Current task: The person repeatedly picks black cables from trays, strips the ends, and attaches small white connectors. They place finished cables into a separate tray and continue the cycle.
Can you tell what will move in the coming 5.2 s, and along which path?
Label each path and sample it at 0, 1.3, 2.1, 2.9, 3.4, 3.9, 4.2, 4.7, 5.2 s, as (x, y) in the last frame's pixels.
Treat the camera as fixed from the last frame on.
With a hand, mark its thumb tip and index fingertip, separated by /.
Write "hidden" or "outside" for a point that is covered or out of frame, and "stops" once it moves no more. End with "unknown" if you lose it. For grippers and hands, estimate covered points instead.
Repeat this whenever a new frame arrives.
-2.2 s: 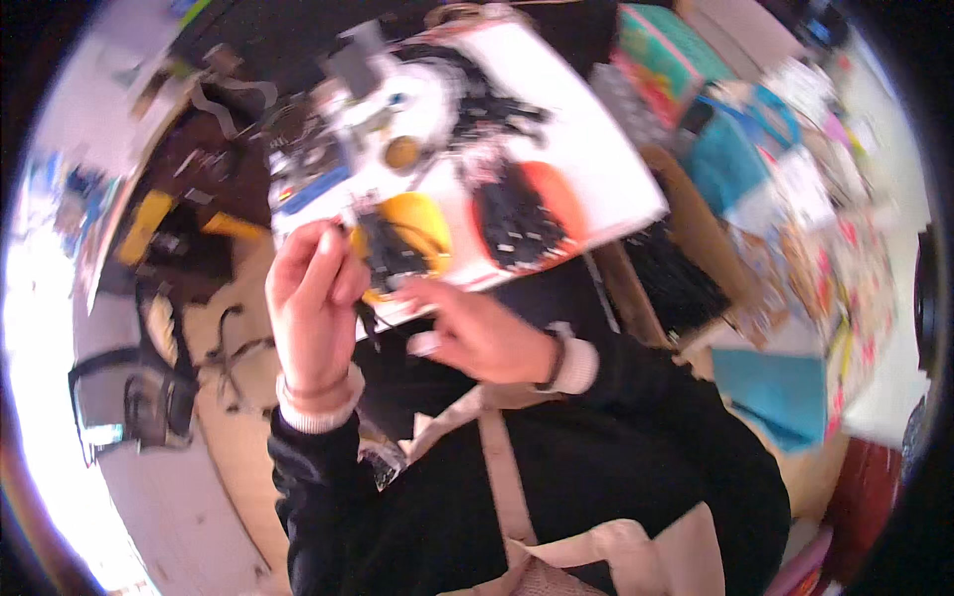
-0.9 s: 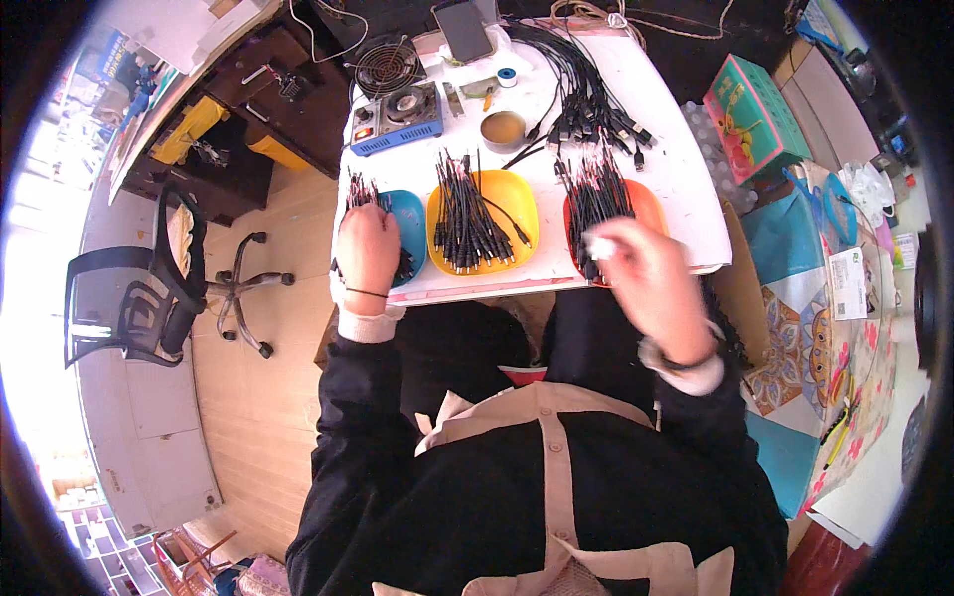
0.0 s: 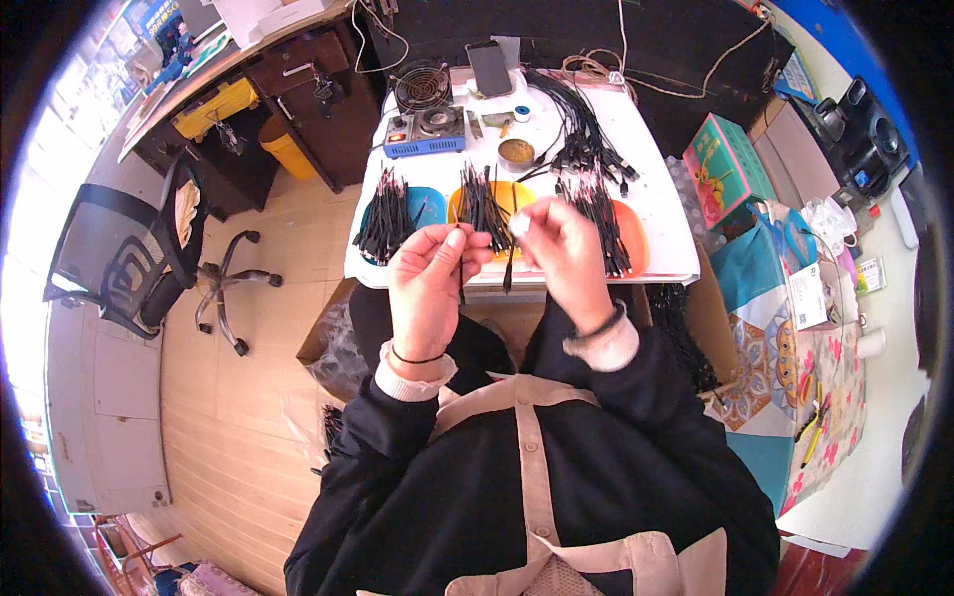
black cable bunch: (461, 268) (535, 301) (558, 307) (538, 290) (550, 294) (568, 298) (565, 317) (578, 319) (540, 287)
short black cable: (511, 246) (548, 300) hidden hidden hidden hidden hidden hidden hidden
short black cable: hidden hidden hidden (609, 231) (558, 298) (574, 296) hidden hidden hidden
left hand: (456, 234)/(466, 227) (533, 291)/(543, 293) (550, 306)/(562, 305) (536, 282)/(543, 280) (550, 259)/(559, 257) (565, 292)/(567, 282) (569, 298)/(577, 293) (571, 311)/(584, 316) (541, 285)/(549, 296)
right hand: (518, 221)/(518, 227) (566, 278)/(556, 269) (574, 287)/(568, 282) (616, 219)/(619, 223) (565, 329)/(570, 323) (589, 287)/(589, 279) (589, 290)/(589, 283) (593, 298)/(581, 292) (616, 160)/(623, 158)

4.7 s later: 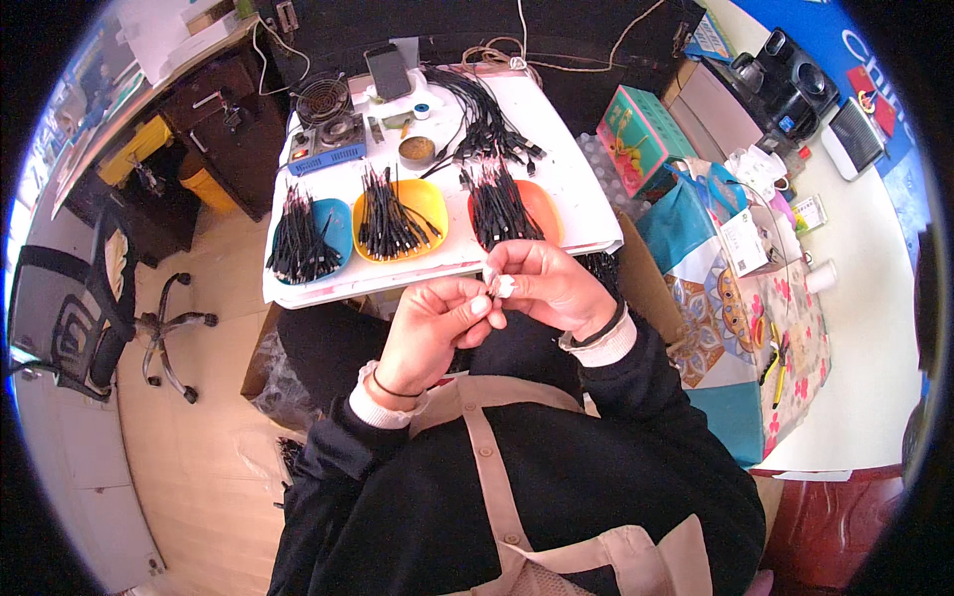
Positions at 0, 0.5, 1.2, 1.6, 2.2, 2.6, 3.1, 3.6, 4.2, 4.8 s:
black cable bunch: (490, 302) (451, 278) (484, 179) (459, 306) (468, 300) (474, 296) (488, 303) (492, 301) (501, 325) (497, 323)
long black USB cable: hidden (501, 114) (490, 208) (477, 239) (476, 292) hidden hidden hidden hidden hidden
left hand: (483, 296)/(498, 298) (451, 276)/(462, 285) (475, 140)/(493, 144) (458, 296)/(473, 307) (456, 277)/(479, 264) (473, 289)/(486, 283) (476, 295)/(499, 302) (484, 305)/(503, 312) (497, 330)/(512, 335) (492, 324)/(509, 323)
right hand: (501, 278)/(489, 274) (522, 142)/(529, 139) (524, 312)/(534, 303) (539, 253)/(520, 241) (483, 314)/(482, 304) (506, 280)/(498, 273) (512, 284)/(508, 277) (513, 280)/(506, 272) (513, 300)/(498, 299) (509, 302)/(494, 287)

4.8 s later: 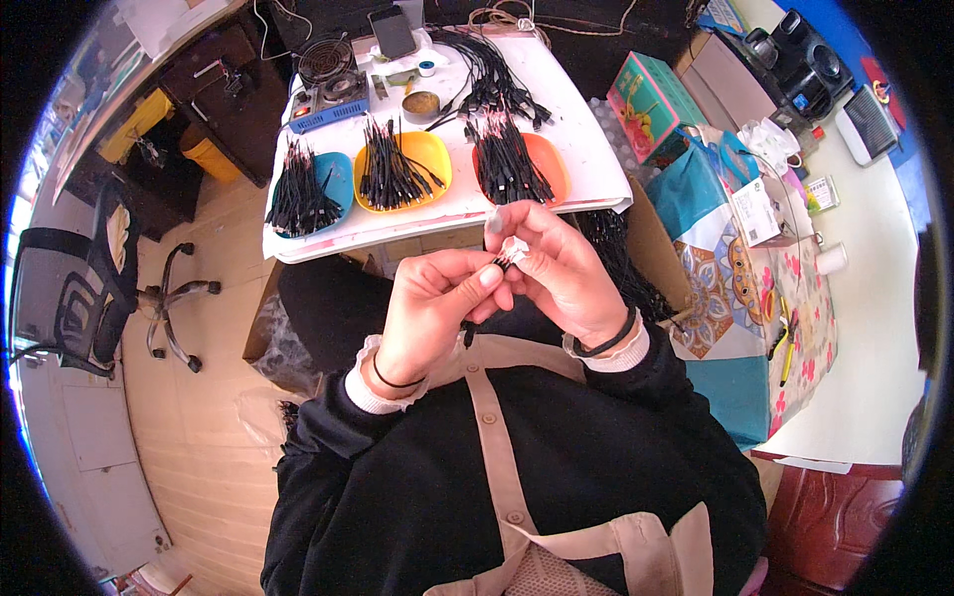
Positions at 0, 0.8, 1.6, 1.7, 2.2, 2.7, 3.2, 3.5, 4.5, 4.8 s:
black cable bunch: (499, 268) (496, 273) (500, 283) (446, 280) (492, 297) (493, 305) (484, 321) (483, 327) stops
left hand: (494, 270)/(512, 270) (497, 278)/(507, 279) (483, 297)/(500, 283) (471, 305)/(497, 273) (478, 308)/(487, 298) (487, 313)/(495, 309) (475, 328)/(487, 326) (472, 328)/(481, 323) (473, 330)/(481, 321) (482, 338)/(490, 328)
right hand: (512, 246)/(496, 230) (501, 254)/(521, 256) (522, 282)/(529, 274) (515, 277)/(517, 280) (518, 301)/(520, 287) (520, 308)/(520, 289) (508, 330)/(502, 305) (534, 281)/(535, 276) (517, 326)/(507, 304) (510, 337)/(508, 319)

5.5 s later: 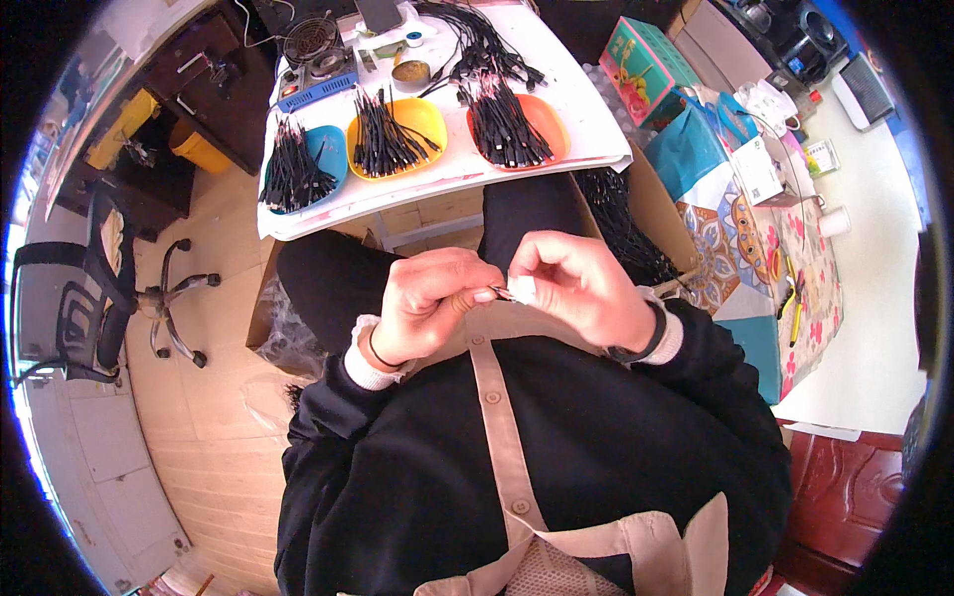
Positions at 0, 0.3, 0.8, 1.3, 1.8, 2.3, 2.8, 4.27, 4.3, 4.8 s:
black cable bunch: (496, 294) (483, 306) (487, 295) (467, 227) (371, 133) (374, 129) (372, 122) (273, 146) (273, 140) (475, 103)
left hand: (491, 295)/(498, 289) (478, 293)/(489, 296) (481, 301)/(490, 292) (461, 232)/(474, 221) (396, 67)/(404, 64) (392, 85)/(394, 86) (388, 81)/(388, 80) (312, 65)/(312, 63) (312, 62)/(312, 60) (435, 65)/(449, 52)
right hand: (516, 296)/(516, 289) (516, 289)/(508, 270) (509, 299)/(508, 285) (490, 223)/(485, 211) (487, 197)/(476, 188) (492, 203)/(482, 194) (493, 203)/(483, 194) (484, 208)/(473, 197) (484, 205)/(472, 195) (484, 159)/(479, 152)

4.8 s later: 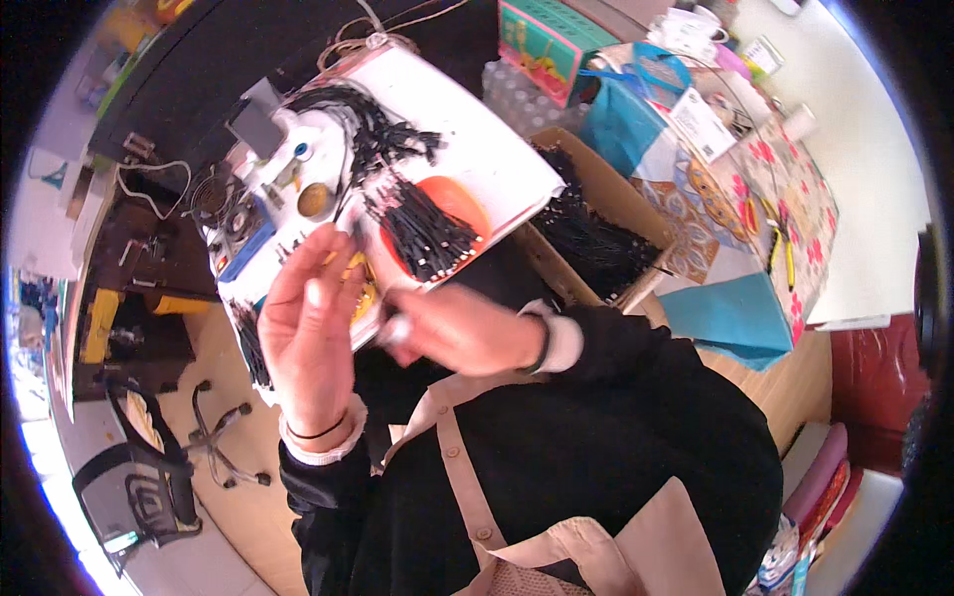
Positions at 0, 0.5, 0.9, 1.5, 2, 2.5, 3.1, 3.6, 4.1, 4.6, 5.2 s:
black cable bunch: (367, 283) (625, 138) hidden hidden hidden hidden hidden hidden hidden hidden hidden
black cable bunch: hidden hidden hidden (255, 322) (277, 357) (366, 378) (391, 394) (401, 418) (396, 409) (394, 410) (386, 403)
short black cable: hidden hidden hidden (339, 268) (342, 343) (378, 387) hidden hidden hidden hidden hidden
left hand: (308, 287)/(315, 245) (283, 345)/(278, 338) (279, 320)/(274, 325) (281, 319)/(276, 323) (257, 334)/(264, 324) (335, 371)/(348, 356) (377, 383)/(389, 376) (375, 404)/(399, 412) (372, 398)/(394, 404) (375, 402)/(395, 405) (381, 404)/(382, 391)
right hand: (402, 329)/(397, 315) (622, 145)/(622, 158) (549, 156)/(546, 149) (346, 269)/(354, 263) (324, 334)/(336, 334) (390, 384)/(384, 384) (387, 367)/(384, 360) (393, 386)/(384, 378) (393, 384)/(385, 376) (391, 396)/(385, 384) (396, 405)/(393, 388)

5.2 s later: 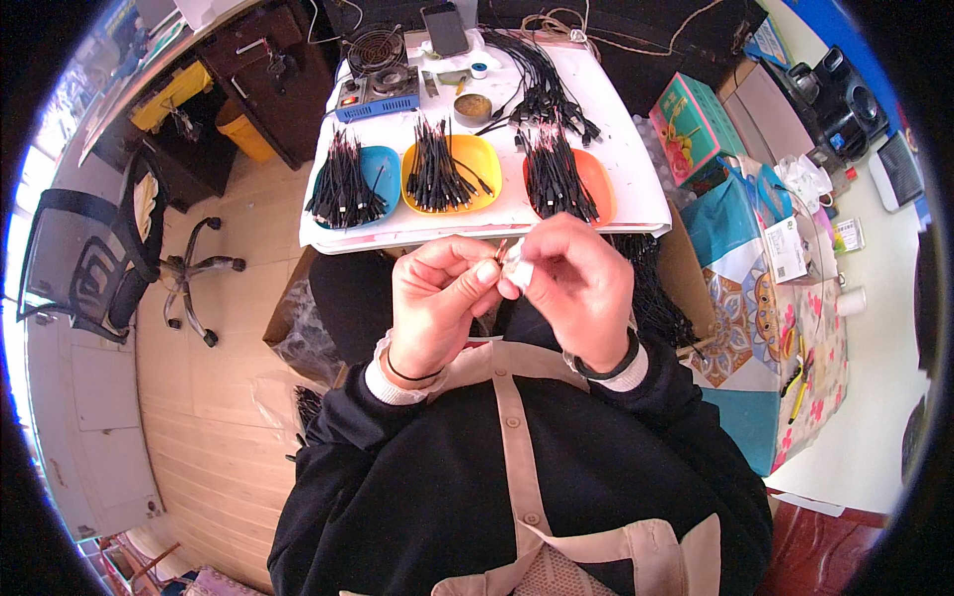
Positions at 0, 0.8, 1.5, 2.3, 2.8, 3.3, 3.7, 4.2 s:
black cable bunch: (498, 268) (510, 273) (498, 237) (521, 256) (533, 246) (532, 247) (505, 235) (546, 181)
short black cable: hidden hidden (572, 187) (533, 263) hidden hidden hidden hidden
long black USB cable: hidden hidden hidden hidden hidden hidden (555, 84) (558, 167)
left hand: (489, 268)/(497, 257) (503, 282)/(512, 274) (494, 234)/(505, 230) (521, 221)/(539, 211) (531, 234)/(543, 228) (529, 252)/(544, 263) (503, 234)/(513, 244) (543, 135)/(561, 142)
right hand: (515, 270)/(518, 255) (525, 251)/(517, 243) (578, 178)/(582, 181) (534, 264)/(534, 257) (561, 223)/(554, 217) (548, 229)/(535, 230) (577, 119)/(583, 120) (559, 260)/(562, 260)

